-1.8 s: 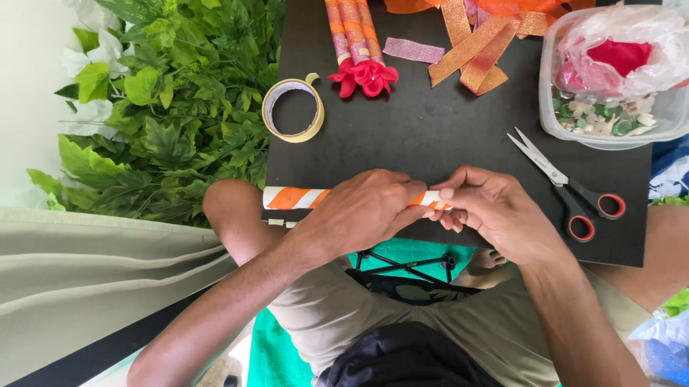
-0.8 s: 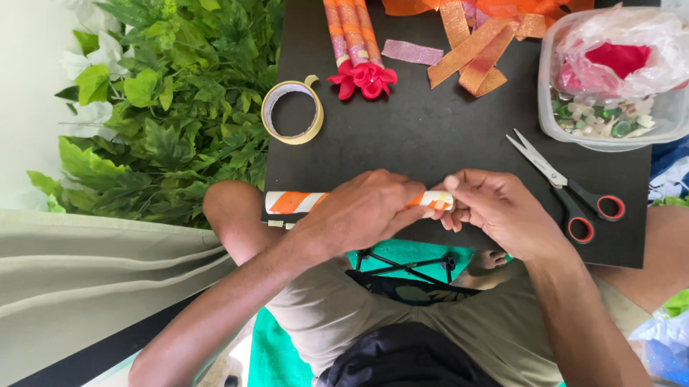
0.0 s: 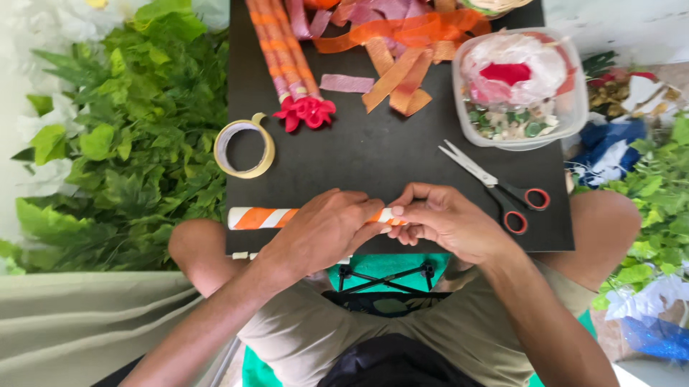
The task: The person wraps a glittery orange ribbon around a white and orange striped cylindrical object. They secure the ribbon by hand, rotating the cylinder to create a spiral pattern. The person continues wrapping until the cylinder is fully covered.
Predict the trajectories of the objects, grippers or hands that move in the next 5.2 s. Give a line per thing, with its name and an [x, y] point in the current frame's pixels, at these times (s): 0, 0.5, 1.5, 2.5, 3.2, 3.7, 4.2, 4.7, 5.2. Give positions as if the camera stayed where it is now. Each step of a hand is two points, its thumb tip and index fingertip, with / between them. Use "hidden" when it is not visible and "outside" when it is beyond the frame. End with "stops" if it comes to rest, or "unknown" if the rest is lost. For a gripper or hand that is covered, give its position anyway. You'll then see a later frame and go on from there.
white and orange striped tube: [314, 217] [326, 215] [330, 152] [293, 159] [263, 88] [196, 90] [207, 85] [203, 82] [196, 44]
glittery orange ribbon strip: [380, 56] [380, 56] [380, 56] [380, 56] [380, 56] [382, 71] [381, 48] outside outside
glittery orange ribbon strip: [401, 77] [401, 77] [401, 77] [395, 70] [343, 92] [242, 98] [263, 88] [256, 81] [252, 44]
left hand: [384, 227]/[374, 224] [389, 223]/[378, 220] [226, 180]/[216, 155] [312, 102]/[315, 118] [296, 37]/[303, 47] [236, 34]/[246, 50] [249, 29]/[257, 37] [236, 18]/[236, 35] outside
right hand: [391, 213]/[392, 213] [398, 206]/[401, 227] [405, 191]/[392, 187] [373, 108]/[374, 104] [378, 66]/[382, 62] [395, 114]/[391, 91] [391, 58]/[392, 52] outside outside

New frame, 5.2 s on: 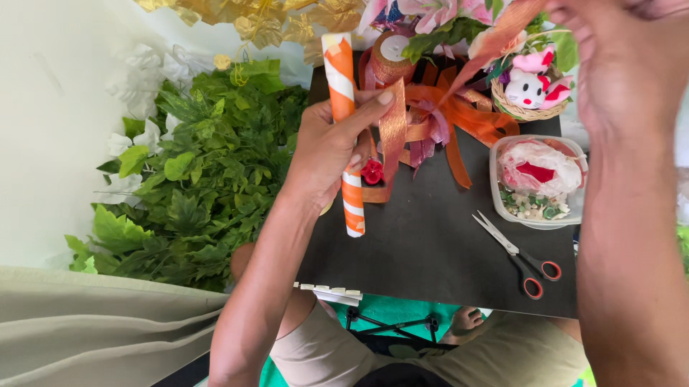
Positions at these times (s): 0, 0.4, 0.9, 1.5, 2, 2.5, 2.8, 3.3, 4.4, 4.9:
white and orange striped tube: [347, 135] [370, 92] [407, 98] [418, 88] [440, 74] [427, 105] [428, 114] [414, 233] [410, 247] [422, 236]
glittery orange ribbon strip: [482, 56] [536, 74] [479, 114] [487, 113] [520, 80] [623, 123] [605, 139] [495, 219] [448, 239] [451, 231]
glittery orange ribbon strip: [392, 145] [426, 98] [467, 125] [471, 118] [501, 83] [451, 146] [414, 134] stops
left hand: [388, 99]/[389, 109] [434, 47]/[439, 51] [471, 51]/[470, 73] [487, 48]/[483, 51] [504, 14]/[500, 27] [473, 82]/[469, 87] [484, 65]/[468, 89] [434, 180]/[439, 203] [422, 187]/[425, 234] [434, 177]/[441, 216]
right hand: outside outside [487, 41]/[500, 69] [490, 69]/[507, 74] [541, 6]/[550, 12] [661, 46]/[656, 56] [628, 74]/[627, 84] [490, 198]/[495, 188] [440, 212]/[447, 211] [454, 202]/[462, 206]

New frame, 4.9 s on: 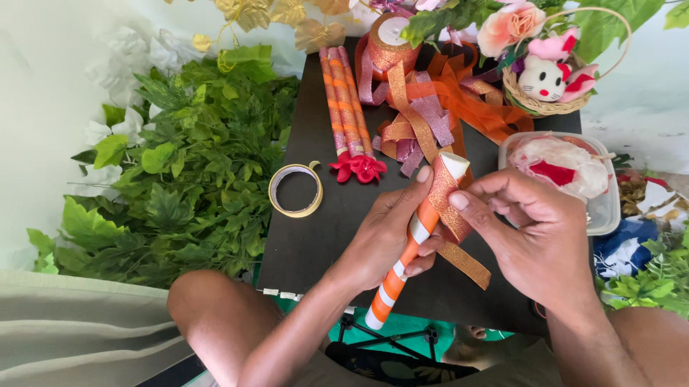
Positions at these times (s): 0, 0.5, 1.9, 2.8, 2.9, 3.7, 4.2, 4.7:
white and orange striped tube: [415, 241] [403, 247] [397, 252] [401, 251] [401, 250] [408, 259] [396, 249] [384, 244]
glittery orange ribbon strip: [450, 236] [443, 238] [440, 245] [439, 246] [440, 246] [450, 254] [436, 246] [430, 239]
left hand: [431, 172]/[438, 218] [420, 179]/[433, 233] [415, 195]/[436, 253] [434, 202]/[409, 257] [433, 204]/[429, 254] [434, 200]/[442, 265] [426, 190]/[409, 244] [407, 174]/[404, 233]
right hand: [455, 202]/[464, 207] [453, 206]/[462, 210] [449, 213]/[446, 183] [444, 210]/[439, 185] [445, 213]/[440, 183] [450, 214]/[446, 186] [436, 217]/[431, 171] [430, 208]/[431, 210]

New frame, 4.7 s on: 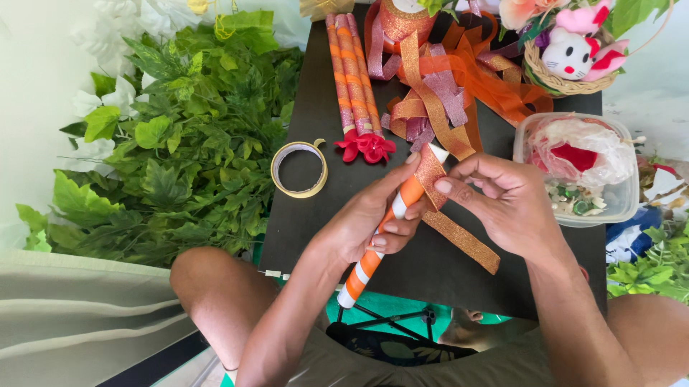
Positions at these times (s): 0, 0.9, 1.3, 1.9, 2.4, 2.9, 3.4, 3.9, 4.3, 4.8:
white and orange striped tube: [391, 226] [392, 226] [391, 223] [391, 222] [334, 200] [324, 192] [337, 199] [348, 240] [351, 244] [358, 242]
glittery orange ribbon strip: [439, 220] [441, 223] [439, 221] [436, 221] [391, 215] [380, 235] [393, 235] [428, 242] [434, 241] [445, 243]
left hand: [419, 150]/[412, 214] [415, 154]/[410, 215] [425, 162]/[413, 226] [429, 166]/[410, 227] [367, 146]/[341, 197] [352, 170]/[307, 195] [369, 179]/[325, 200] [409, 219]/[358, 248] [415, 227]/[365, 254] [420, 231]/[372, 255]
right hand: [440, 187]/[440, 190] [442, 188]/[444, 197] [436, 194]/[440, 200] [428, 193]/[432, 200] [438, 277]/[425, 270] [352, 295]/[350, 297] [349, 295]/[346, 303] [441, 226]/[443, 216] [433, 217]/[437, 214] [438, 213]/[438, 210]

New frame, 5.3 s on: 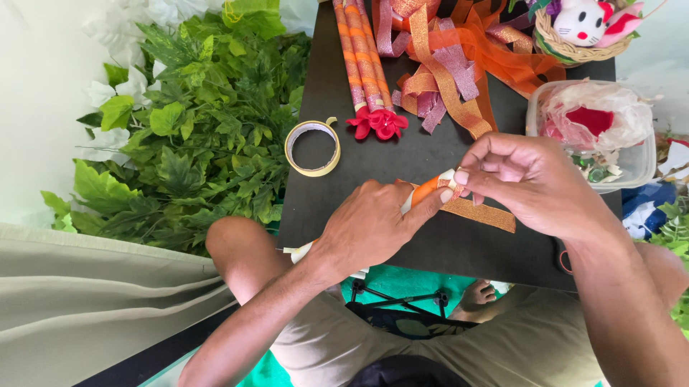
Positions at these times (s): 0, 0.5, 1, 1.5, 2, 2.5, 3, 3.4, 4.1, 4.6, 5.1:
white and orange striped tube: [382, 213] [380, 214] [380, 214] [377, 214] [377, 212] [378, 201] [396, 166] [393, 171] [408, 175] stops
left hand: [446, 196]/[398, 225] [446, 194]/[399, 225] [446, 194]/[398, 224] [441, 193]/[395, 220] [442, 192]/[396, 219] [436, 177]/[398, 209] [456, 137]/[417, 176] [447, 145]/[413, 183] [461, 154]/[424, 186] [457, 150]/[423, 180] [461, 152]/[427, 177]
right hand: [462, 184]/[460, 179] [455, 188]/[464, 180] [453, 191]/[463, 154] [453, 182]/[457, 175] [451, 180]/[448, 182] [448, 172]/[443, 178] [462, 131]/[461, 133] [462, 136]/[456, 151] [473, 129]/[481, 153] [464, 137]/[459, 149] [488, 112]/[466, 135]

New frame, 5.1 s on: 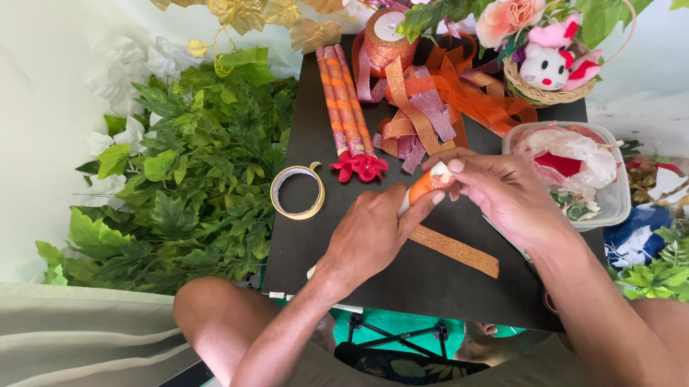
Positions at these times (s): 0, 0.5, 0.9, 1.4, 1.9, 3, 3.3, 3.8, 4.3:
right hand: [453, 164]/[434, 185] [452, 168]/[430, 181] [444, 176]/[428, 181] [445, 186]/[428, 179] [448, 184]/[434, 187] [446, 187]/[429, 180] [447, 189]/[430, 182] [446, 183]/[432, 189] [451, 176]/[435, 188]

